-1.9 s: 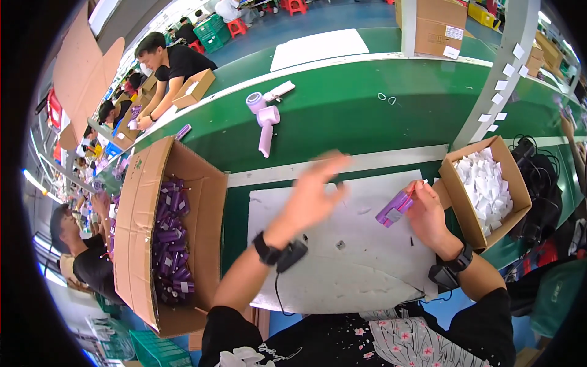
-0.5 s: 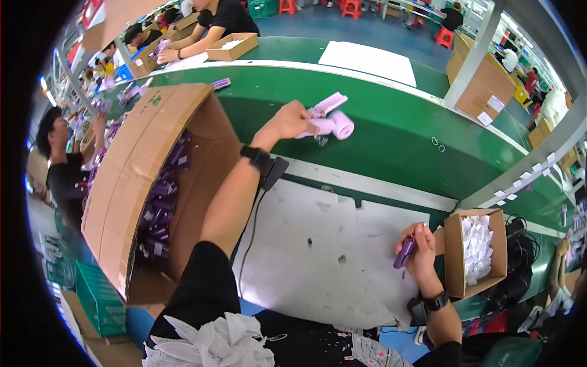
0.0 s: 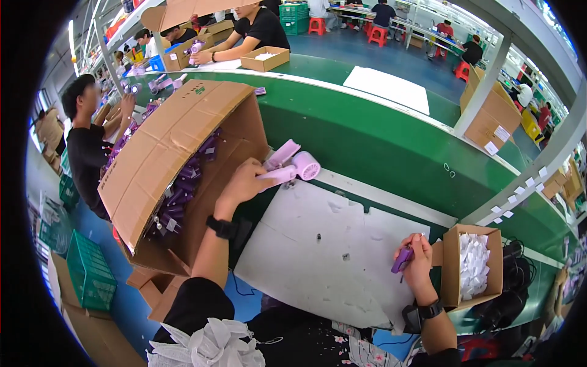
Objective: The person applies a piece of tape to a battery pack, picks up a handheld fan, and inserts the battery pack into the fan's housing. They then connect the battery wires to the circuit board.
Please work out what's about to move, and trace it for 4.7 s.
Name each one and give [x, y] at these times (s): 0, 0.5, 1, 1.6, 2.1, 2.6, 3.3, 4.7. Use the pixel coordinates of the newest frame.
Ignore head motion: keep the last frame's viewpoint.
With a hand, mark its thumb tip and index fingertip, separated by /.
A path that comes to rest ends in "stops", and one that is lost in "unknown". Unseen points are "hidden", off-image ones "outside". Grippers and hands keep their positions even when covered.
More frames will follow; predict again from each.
purple battery pack: [402, 260] [405, 263] [409, 272] [397, 275] [414, 267] [407, 273] [399, 279] [394, 275]
lilac handheld fan with open handle: [293, 170] [294, 170] [395, 235] [390, 248] [395, 239] [396, 243] [392, 246] [391, 239]
left hand: [276, 184]/[268, 179] [281, 183]/[279, 174] [367, 266]/[375, 258] [374, 270]/[381, 250] [377, 267]/[383, 254] [378, 268]/[389, 256] [368, 267]/[382, 264] [380, 252]/[370, 258]
right hand: [418, 235]/[409, 241] [422, 238]/[413, 245] [414, 244]/[407, 238] [387, 254]/[406, 223] [393, 265]/[410, 240] [391, 269]/[396, 261] [388, 277]/[389, 267] [381, 273]/[388, 260]

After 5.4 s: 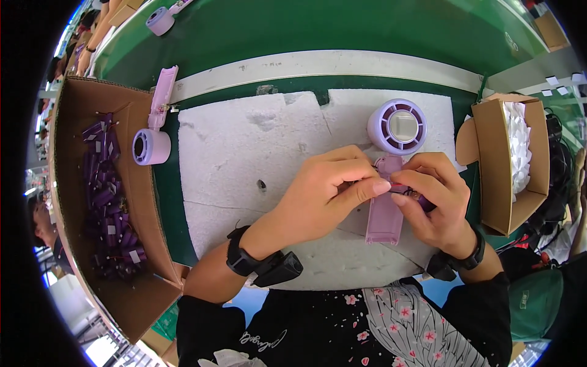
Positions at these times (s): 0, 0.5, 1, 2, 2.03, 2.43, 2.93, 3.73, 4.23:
purple battery pack: [422, 199] [420, 192] [418, 185] hidden hidden hidden hidden [421, 195] [428, 187]
left hand: [377, 185]/[370, 190] [380, 192]/[377, 186] [377, 188]/[376, 191] [366, 198]/[378, 168] [366, 196]/[378, 168] [364, 197]/[379, 177] [368, 191]/[394, 166] [372, 188]/[389, 173] [375, 192]/[390, 160]
right hand: [398, 197]/[399, 179] [400, 191]/[396, 179] [399, 197]/[397, 184] [396, 200]/[394, 190] [396, 201]/[395, 191] [398, 200]/[394, 189] [395, 198]/[399, 187] [397, 189]/[400, 163] [401, 181]/[404, 164]

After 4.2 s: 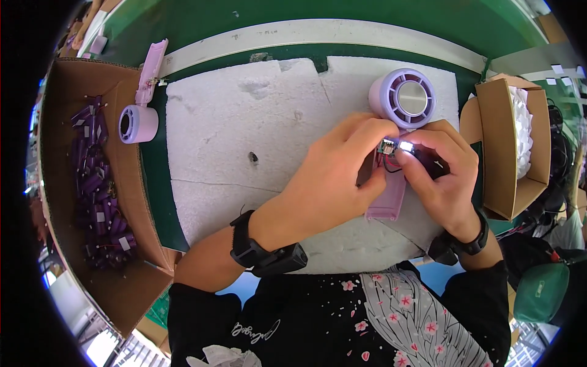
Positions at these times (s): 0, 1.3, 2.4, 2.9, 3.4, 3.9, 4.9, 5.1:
purple battery pack: [433, 165] hidden [417, 183] [430, 179] [411, 194] [377, 182] [381, 173] [380, 170]
lilac handheld fan with open handle: [395, 139] [397, 141] [373, 113] [378, 116] [370, 115] [371, 117] [377, 114] [377, 111]
left hand: [377, 169]/[394, 135] [380, 162]/[401, 134] [358, 144]/[382, 121] [366, 148]/[386, 122] [363, 149]/[379, 121] [362, 146]/[380, 123] [360, 140]/[383, 122] [368, 137]/[385, 118]
right hand: [404, 158]/[408, 139] [406, 158]/[410, 145] [423, 227]/[402, 149] [460, 232]/[402, 137] [428, 245]/[407, 132] [386, 213]/[385, 158] [394, 205]/[390, 170] [391, 204]/[390, 169]

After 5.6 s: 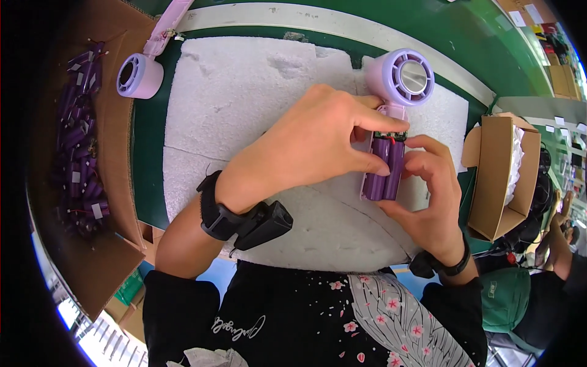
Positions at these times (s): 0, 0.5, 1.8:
left hand: [374, 165]/[401, 127] [375, 162]/[401, 120] [392, 161]/[415, 131]
right hand: [386, 199]/[407, 165] [385, 187]/[409, 137] [406, 150]/[407, 142]

